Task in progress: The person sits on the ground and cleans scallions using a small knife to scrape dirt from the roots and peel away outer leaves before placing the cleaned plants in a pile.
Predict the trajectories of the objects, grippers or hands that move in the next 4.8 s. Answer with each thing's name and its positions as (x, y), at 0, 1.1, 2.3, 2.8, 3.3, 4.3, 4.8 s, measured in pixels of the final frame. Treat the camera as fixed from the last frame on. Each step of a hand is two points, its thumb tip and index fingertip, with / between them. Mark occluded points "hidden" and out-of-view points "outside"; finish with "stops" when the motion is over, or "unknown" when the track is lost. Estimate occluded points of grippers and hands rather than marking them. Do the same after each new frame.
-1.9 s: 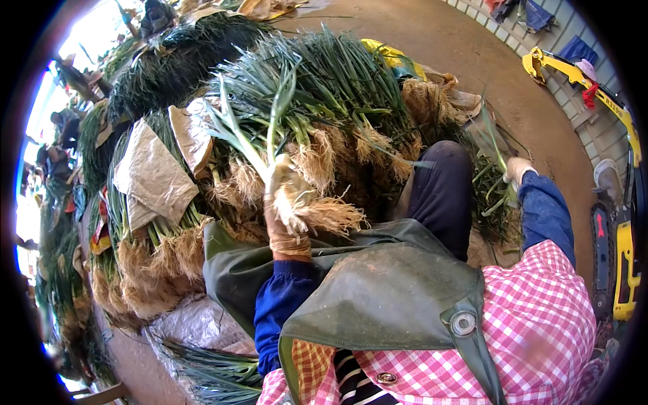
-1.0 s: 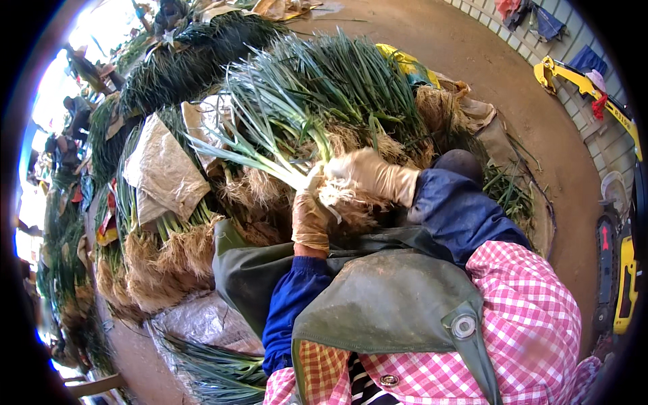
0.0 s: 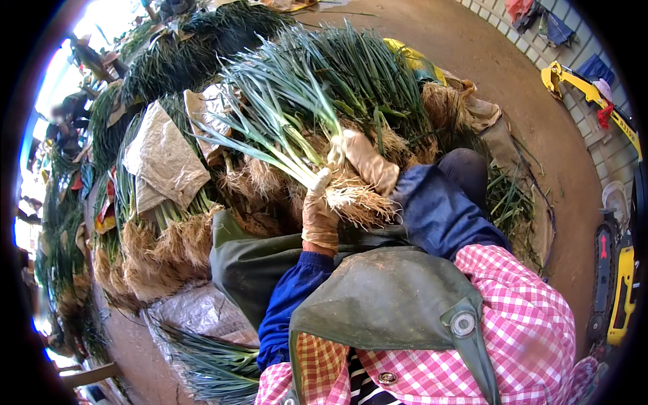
bunch of scallions: (299, 162) (297, 167) (290, 162) (284, 164) (277, 164) (300, 164) (301, 163)
scallion leaf: hidden hidden (315, 158) (367, 204) (483, 138) hidden hidden
left hand: (324, 178)/(329, 167) (327, 173)/(329, 171) (317, 170)/(323, 161) (309, 164)/(319, 159) (310, 164)/(317, 158) (321, 168)/(328, 166) (325, 171)/(332, 168)
right hand: (336, 134)/(336, 139) (336, 138)/(333, 155) (323, 180)/(319, 172) (322, 187)/(325, 179) (495, 150)/(490, 143) (326, 140)/(327, 141) (317, 130)/(314, 138)

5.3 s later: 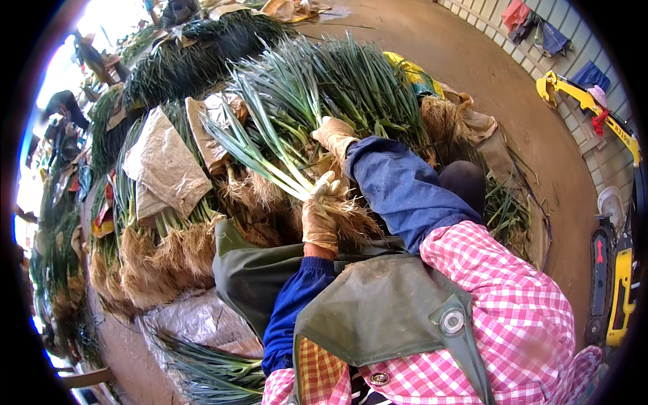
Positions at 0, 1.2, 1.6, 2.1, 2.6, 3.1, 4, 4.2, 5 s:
bunch of scallions: (289, 174) (282, 175) (297, 170) (299, 171) (297, 169) (287, 171) (302, 170) (301, 171) (295, 179)
left hand: (322, 184)/(330, 176) (312, 176)/(319, 167) (315, 176)/(327, 171) (316, 185)/(327, 177) (318, 179)/(326, 174) (300, 188)/(317, 172) (320, 188)/(326, 178) (320, 184)/(325, 173) (328, 183)/(332, 180)
right hand: (311, 133)/(323, 129) (363, 133)/(365, 130) (334, 174)/(336, 169) (327, 153)/(326, 163) (316, 159)/(324, 155) (330, 120)/(331, 119) (313, 141)/(314, 143) (323, 131)/(317, 134) (336, 146)/(343, 133)

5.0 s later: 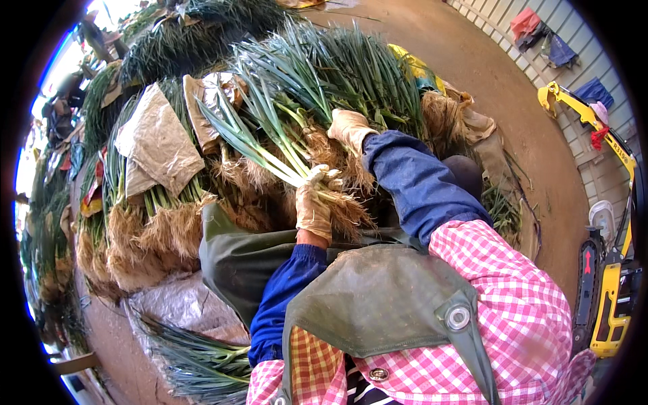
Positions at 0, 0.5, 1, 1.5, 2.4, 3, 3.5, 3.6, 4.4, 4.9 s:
bunch of scallions: (287, 164) (309, 155) (297, 162) (298, 165) (287, 170) (290, 163) (297, 163) (299, 163) (275, 192) (284, 133)
handful of scallion leaves: hidden hidden hidden hidden (320, 118) (358, 115) (517, 162) hidden hidden hidden
left hand: (320, 169)/(324, 166) (332, 166)/(338, 164) (340, 175)/(336, 170) (334, 171)/(330, 167) (309, 184)/(321, 177) (315, 174)/(319, 171) (315, 176)/(325, 167) (312, 180)/(322, 170) (287, 240)/(298, 217) (305, 167)/(310, 157)
right hand: (329, 133)/(338, 120) (324, 132)/(320, 130) (300, 142)/(312, 120) (304, 142)/(307, 137) (303, 137)/(302, 140) (348, 136)/(342, 136) (515, 179)/(517, 178) (500, 162)/(499, 161) (339, 17)/(310, 36) outside

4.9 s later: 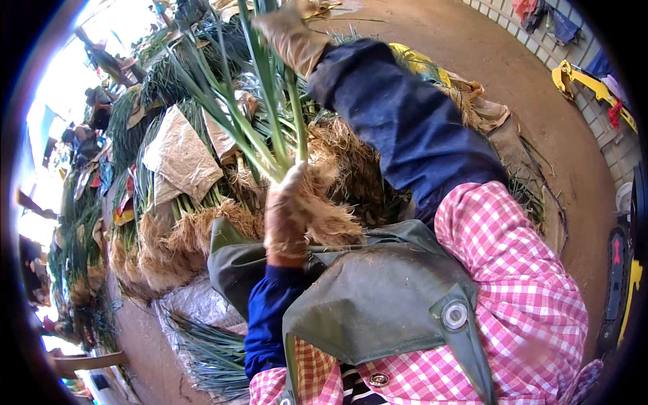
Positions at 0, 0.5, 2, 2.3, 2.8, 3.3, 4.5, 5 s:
bunch of scallions: (275, 142) (311, 167) (303, 168) (302, 170) (303, 168) (300, 158) (215, 44) (336, 111)
left hand: (295, 170)/(303, 160) (326, 181)/(336, 178) (312, 177)/(325, 171) (316, 177)/(326, 172) (316, 179)/(326, 179) (318, 166)/(331, 158) (251, 171)/(288, 158) (322, 158)/(336, 152)
right hand: (252, 15)/(252, 24) (317, 110)/(308, 116) (481, 122)/(480, 118) (449, 126)/(452, 118) (320, 173)/(327, 172) (306, 154)/(300, 141) (277, 89)/(273, 85) (284, 53)/(288, 53)

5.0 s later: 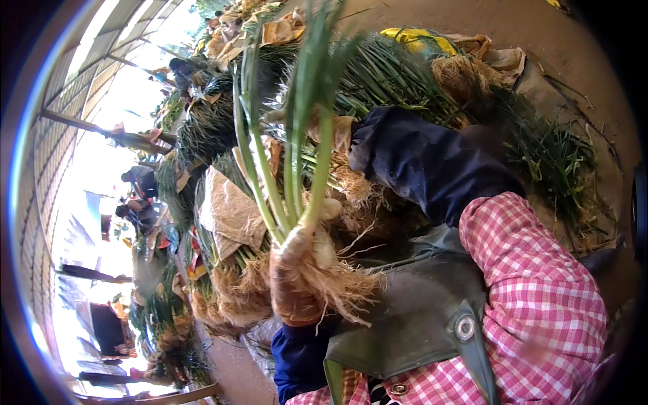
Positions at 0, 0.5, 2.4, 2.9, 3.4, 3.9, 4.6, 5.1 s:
bunch of scallions: (292, 187) (322, 203) (246, 223) (280, 227) (309, 227) (329, 201) (347, 209) (331, 231)
left hand: (287, 243)/(311, 219) (339, 236)/(356, 220) (249, 256)/(262, 236) (292, 258)/(308, 234) (322, 259)/(340, 238) (337, 221)/(347, 212) (342, 217)/(356, 206) (347, 273)/(351, 269)
right hand: (259, 116)/(263, 112) (369, 169)/(373, 164) (507, 97)/(499, 83) (280, 164)/(277, 146) (334, 140)/(327, 126) (374, 187)/(360, 184) (341, 186)/(334, 193) (325, 136)/(312, 157)

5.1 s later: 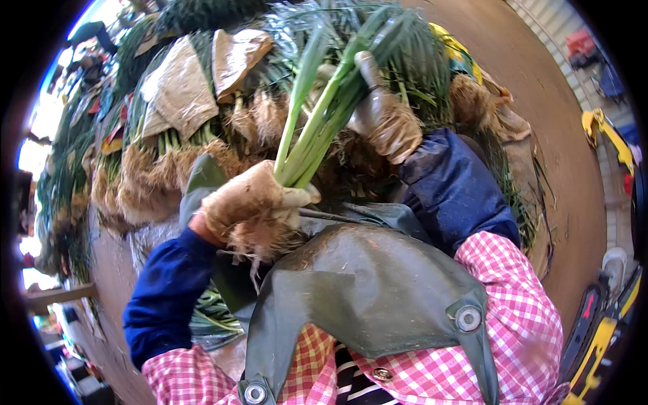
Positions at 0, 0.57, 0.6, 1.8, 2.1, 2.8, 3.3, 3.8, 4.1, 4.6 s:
bunch of scallions: (309, 147) (126, 293) (141, 301) hidden hidden hidden hidden hidden hidden hidden
bunch of scallions: hidden hidden hidden (291, 75) (348, 22) (369, 71) (359, 54) (344, 60) (354, 65) (332, 70)
beige woven sack: (238, 59) (238, 59) (238, 59) (238, 59) (238, 59) (238, 59) (232, 46) (183, 78) (195, 67) (201, 59)
left hand: (307, 201)/(309, 199) (153, 302)/(146, 294) (166, 306)/(160, 300) (139, 239)/(132, 228) (189, 142)/(189, 127) (315, 90)/(314, 87) (232, 78)/(222, 83) (169, 118)/(161, 122) (172, 105)/(166, 102) (304, 113)/(320, 110)
right hand: (365, 57)/(330, 66) outside/(246, 13) (271, 2)/(244, 18) (304, 87)/(308, 69) (369, 29)/(366, 19) (367, 80)/(363, 80) (370, 65)/(367, 66) (366, 56)/(375, 53) (360, 84)/(373, 80) (325, 83)/(319, 89)

